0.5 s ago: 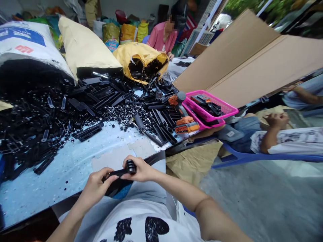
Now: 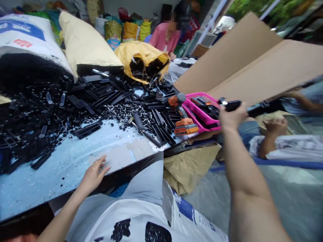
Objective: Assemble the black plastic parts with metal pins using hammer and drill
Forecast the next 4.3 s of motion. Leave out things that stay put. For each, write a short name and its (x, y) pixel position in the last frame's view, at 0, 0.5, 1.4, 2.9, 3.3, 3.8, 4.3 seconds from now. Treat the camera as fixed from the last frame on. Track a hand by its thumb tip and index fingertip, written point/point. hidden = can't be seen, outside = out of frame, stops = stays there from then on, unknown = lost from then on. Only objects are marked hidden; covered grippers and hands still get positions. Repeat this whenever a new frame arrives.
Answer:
black slotted plastic plate: (231, 106) (173, 127) (112, 150) (103, 149) (107, 153) (105, 156) (101, 155)
short black plastic link: hidden (56, 142) (89, 152) (95, 151) (98, 163) (101, 173) (98, 172)
left hand: (109, 165)/(107, 154) (61, 140)/(57, 138) (82, 158)/(91, 154) (96, 151)/(98, 143) (105, 158)/(110, 149) (101, 160)/(106, 153) (100, 159)/(103, 152)

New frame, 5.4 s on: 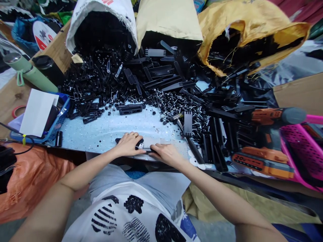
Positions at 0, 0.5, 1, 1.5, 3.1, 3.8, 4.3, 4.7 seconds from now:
black slotted plastic plate: (129, 141) (127, 143) (133, 140) (133, 140) (139, 140) (146, 178) (131, 116) (129, 118)
long black plastic bar: (150, 150) (147, 148) (153, 145) (156, 144) (154, 145) (158, 181) hidden hidden
black slotted plastic plate: (188, 123) (188, 123) (188, 123) (188, 123) (188, 123) (188, 123) (190, 119) (151, 130)
left hand: (144, 151)/(142, 139) (141, 152)/(140, 142) (124, 123)/(124, 118) (115, 133)/(117, 132) (138, 146)/(138, 137) (137, 184)/(152, 159) (123, 110)/(121, 105) (87, 124)/(84, 121)
right hand: (151, 153)/(154, 150) (152, 149)/(152, 146) (154, 146)/(155, 141) (152, 117)/(150, 115) (150, 148)/(150, 138) (133, 149)/(135, 137) (186, 124)/(193, 120) (152, 130)/(151, 126)

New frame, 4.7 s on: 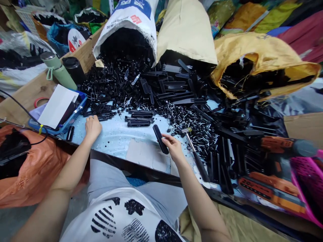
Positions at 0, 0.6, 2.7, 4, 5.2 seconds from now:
black slotted plastic plate: (160, 139) (151, 140) (144, 148) (136, 147) (142, 147)
short black plastic link: (91, 116) (117, 124) (134, 160) hidden (134, 152)
long black plastic bar: hidden hidden (223, 110) (155, 158) (161, 158)
left hand: (98, 123)/(96, 119) (117, 127)/(117, 122) (136, 148)/(146, 145) (150, 160)/(149, 148) (124, 122)/(124, 119)
right hand: (162, 139)/(160, 135) (149, 142)/(148, 134) (220, 110)/(217, 112) (155, 160)/(158, 157) (169, 128)/(169, 127)

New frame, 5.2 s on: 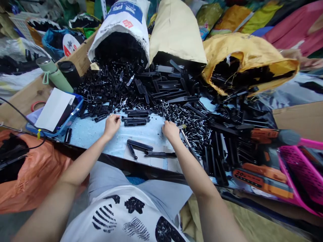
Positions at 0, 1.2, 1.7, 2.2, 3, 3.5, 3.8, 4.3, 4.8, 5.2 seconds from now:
black slotted plastic plate: (140, 145) (141, 146) (140, 147) (145, 190) (131, 126) stops
short black plastic link: (132, 151) (133, 155) (135, 169) (138, 192) hidden hidden hidden hidden hidden hidden
long black plastic bar: (160, 155) (160, 155) (161, 151) (165, 198) hidden hidden hidden hidden hidden hidden
black slotted plastic plate: hidden hidden hidden hidden (155, 87) (148, 148) (149, 142) (148, 138) (144, 144) (139, 144)
short black plastic link: hidden hidden hidden hidden hidden (112, 122) (138, 137) (142, 136) hidden hidden
long black plastic bar: hidden hidden hidden hidden hidden hidden hidden hidden (198, 106) (198, 115)
left hand: (121, 121)/(121, 119) (137, 150)/(141, 143) (149, 157)/(148, 146) (137, 176)/(139, 176) (125, 123)/(125, 116) (116, 125)/(115, 120) (141, 139)/(144, 130) (143, 138)/(146, 131) (138, 143)/(147, 141) (148, 143)/(147, 132)
right hand: (165, 125)/(165, 125) (152, 151)/(150, 147) (155, 155)/(152, 147) (171, 191)/(162, 184) (156, 97)/(152, 88) (148, 152)/(147, 143) (150, 136)/(147, 128) (146, 142)/(146, 130) (196, 111)/(200, 106) (184, 116)/(186, 113)

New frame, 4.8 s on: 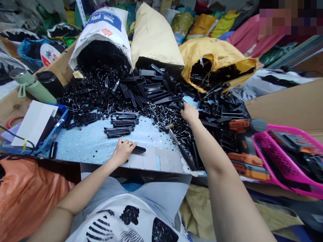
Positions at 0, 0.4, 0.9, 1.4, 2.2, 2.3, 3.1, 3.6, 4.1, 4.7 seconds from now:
black slotted plastic plate: (135, 149) (129, 149) (127, 149) (128, 149) (128, 150) (132, 148) (134, 150) stops
short black plastic link: hidden hidden hidden hidden hidden (125, 159) (125, 159) (124, 157) (125, 158) (127, 171)
long black plastic bar: (181, 106) (181, 114) (152, 149) (147, 159) (148, 157) (151, 157) (148, 157) (148, 157) (148, 157) (152, 153)
left hand: (129, 148)/(138, 144) (137, 147)/(136, 136) (139, 142)/(141, 140) (143, 165)/(142, 148) (145, 161)/(142, 150) (151, 146)/(150, 139) (119, 144)/(120, 139) (119, 146)/(123, 142) (122, 150)/(125, 144) (143, 161)/(142, 149)
right hand: (180, 110)/(183, 105) (169, 117)/(171, 113) (147, 161)/(149, 156) (148, 162)/(151, 158) (150, 159)/(153, 156) (152, 159)/(154, 156) (153, 136)/(151, 134) (150, 150)/(148, 150) (146, 152)/(144, 154) (149, 160)/(144, 152)

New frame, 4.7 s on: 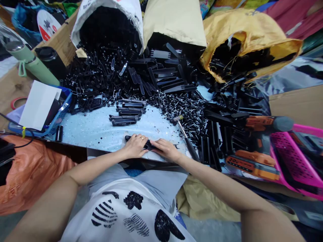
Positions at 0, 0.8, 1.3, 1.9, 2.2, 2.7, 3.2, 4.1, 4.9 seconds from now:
black slotted plastic plate: (139, 141) (142, 191) (127, 134) (122, 132) stops
short black plastic link: (132, 161) (136, 191) hidden hidden hidden hidden hidden hidden hidden
long black plastic bar: (160, 146) (154, 203) hidden hidden hidden hidden hidden hidden hidden
black slotted plastic plate: hidden hidden (152, 78) (162, 89) (157, 129) (149, 142) (144, 137) (146, 147) (140, 144)
short black plastic link: hidden hidden hidden (90, 107) (101, 121) (135, 136) (138, 140) hidden hidden
long black plastic bar: hidden hidden hidden hidden hidden hidden hidden (195, 95) (208, 96)
left hand: (148, 151)/(148, 140) (127, 190)/(144, 180) (126, 133)/(128, 124) (98, 111)/(97, 109) (104, 121)/(100, 118) (136, 140)/(135, 138) (141, 142)/(142, 134) (140, 145)/(149, 143) (142, 144)/(145, 133)
right hand: (153, 151)/(149, 143) (150, 175)/(136, 163) (151, 83)/(155, 79) (165, 80)/(157, 86) (158, 129)/(160, 121) (149, 146)/(147, 137) (146, 142)/(143, 131) (192, 96)/(196, 93) (202, 107)/(208, 100)

